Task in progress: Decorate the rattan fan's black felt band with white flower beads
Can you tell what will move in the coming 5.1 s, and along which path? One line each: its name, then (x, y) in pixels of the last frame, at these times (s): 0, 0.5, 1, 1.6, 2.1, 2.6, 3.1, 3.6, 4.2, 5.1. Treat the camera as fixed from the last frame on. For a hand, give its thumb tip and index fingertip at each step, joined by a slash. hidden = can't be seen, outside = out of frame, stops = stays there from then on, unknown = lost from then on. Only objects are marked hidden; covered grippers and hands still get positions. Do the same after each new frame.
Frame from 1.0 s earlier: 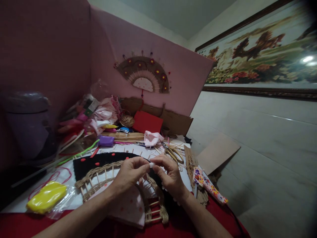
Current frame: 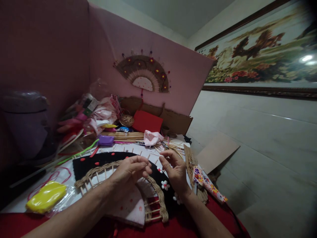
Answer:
left hand: (150, 163)/(149, 163) (148, 159)/(147, 162) (156, 165)/(153, 164) (159, 163)/(159, 162) (156, 166)/(158, 168) (158, 166)/(159, 169) (155, 166)/(157, 168) (158, 166)/(160, 169) (157, 167)/(161, 173) (156, 166)/(160, 167)
right hand: (161, 158)/(161, 157) (170, 148)/(168, 149) (167, 153)/(164, 153) (169, 154)/(164, 154) stops

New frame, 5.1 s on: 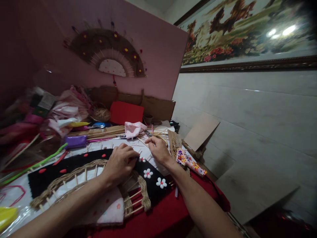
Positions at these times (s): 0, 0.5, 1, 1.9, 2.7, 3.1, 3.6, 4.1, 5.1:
rattan fan with black felt band: (96, 182) (96, 182) (96, 182) (95, 182) (85, 179) stops
white clay petal bead: hidden hidden hidden (135, 150) (133, 133) (132, 150) hidden hidden (134, 153)
left hand: (136, 159)/(141, 159) (139, 161)/(139, 163) (133, 158)/(141, 160) (131, 153)/(137, 148) (127, 142)/(135, 139) (127, 148)/(134, 150) (133, 148)/(138, 152) (134, 148)/(138, 153) (133, 153)/(133, 156)
right hand: (151, 143)/(145, 143) (151, 143)/(145, 143) (150, 143)/(145, 143) (146, 149)/(149, 159) (143, 146)/(141, 156) (141, 155)/(137, 153) stops

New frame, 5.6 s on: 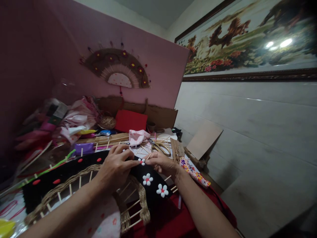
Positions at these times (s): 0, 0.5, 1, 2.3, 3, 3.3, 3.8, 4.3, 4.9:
rattan fan with black felt band: (93, 188) (93, 188) (93, 188) (93, 189) (92, 190) (87, 198) stops
white clay petal bead: (140, 162) (139, 162) (139, 162) (139, 162) (138, 164) (135, 168) stops
left hand: (134, 161)/(141, 163) (129, 161)/(140, 161) (128, 162)/(138, 164) (130, 160)/(142, 163) (125, 159)/(137, 157) (125, 158)/(136, 156) (141, 162)/(143, 163) (141, 163)/(139, 167) (138, 158)/(138, 167)
right hand: (146, 164)/(142, 163) (146, 164)/(142, 163) (146, 164)/(142, 163) (145, 164)/(142, 163) (144, 162)/(141, 165) (150, 154)/(150, 155) (143, 161)/(142, 155) (138, 167)/(140, 164) (139, 165)/(140, 162)

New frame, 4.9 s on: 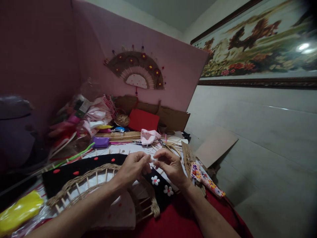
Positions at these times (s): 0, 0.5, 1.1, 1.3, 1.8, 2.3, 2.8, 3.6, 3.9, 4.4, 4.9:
rattan fan with black felt band: (108, 186) (108, 186) (108, 186) (108, 186) (108, 186) (108, 186) (108, 186) (109, 183) (110, 183) (113, 182) (116, 180)
small lump of white clay: (154, 159) (153, 160) (154, 160) (158, 156) (166, 148) hidden hidden hidden hidden hidden hidden
left hand: (154, 155)/(152, 165) (155, 156)/(152, 166) (156, 159)/(153, 167) (156, 162)/(151, 168) (148, 153)/(149, 152) (147, 148)/(144, 149) (148, 150)/(149, 152) (149, 152)/(145, 154) (151, 158)/(148, 154) (148, 165)/(150, 168) (149, 164)/(150, 169)
right hand: (154, 163)/(155, 159) (154, 163)/(156, 161) (154, 162)/(154, 161) (152, 165)/(151, 163) (168, 148)/(167, 146) (165, 151)/(162, 153) (159, 160)/(157, 163) (158, 161)/(157, 162) (158, 164)/(156, 165) (157, 164)/(160, 168) (158, 163)/(160, 168)

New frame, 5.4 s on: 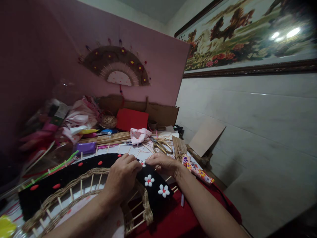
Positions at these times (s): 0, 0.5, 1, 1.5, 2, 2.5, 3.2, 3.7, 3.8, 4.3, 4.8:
left hand: (139, 165)/(140, 170) (140, 166)/(140, 168) (139, 167)/(140, 168) (137, 165)/(140, 166) (137, 166)/(140, 167) (137, 165)/(140, 167) (136, 166)/(144, 169) (137, 167)/(144, 170) (136, 168)/(145, 171) (135, 166)/(143, 170) (133, 163)/(143, 164)
right hand: (146, 163)/(150, 167) (146, 163)/(150, 168) (146, 163)/(151, 168) (145, 162)/(149, 168) (146, 170)/(145, 168) (145, 168)/(147, 170) (145, 167)/(146, 170) (146, 168)/(145, 169) (146, 167)/(145, 169) (145, 167)/(145, 169) (146, 164)/(146, 169)

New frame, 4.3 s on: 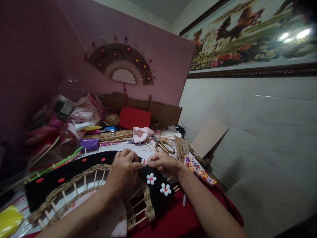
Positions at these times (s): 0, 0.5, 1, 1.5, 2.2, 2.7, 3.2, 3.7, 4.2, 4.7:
small lump of white clay: hidden hidden hidden hidden (138, 167) (147, 157) (137, 165) (140, 164) hidden hidden
left hand: (138, 164)/(146, 168) (136, 161)/(146, 162) (123, 147)/(128, 145) (129, 160)/(129, 160) (138, 167)/(137, 174) (132, 161)/(132, 164) (136, 165)/(136, 167) (134, 162)/(133, 159) stops
right hand: (148, 165)/(148, 168) (149, 162)/(149, 167) (157, 147)/(156, 150) (144, 158)/(142, 153) (138, 171)/(138, 168) (144, 159)/(146, 161) (139, 167)/(139, 165) (141, 164)/(142, 164) (145, 157)/(145, 155) (147, 152)/(146, 151)

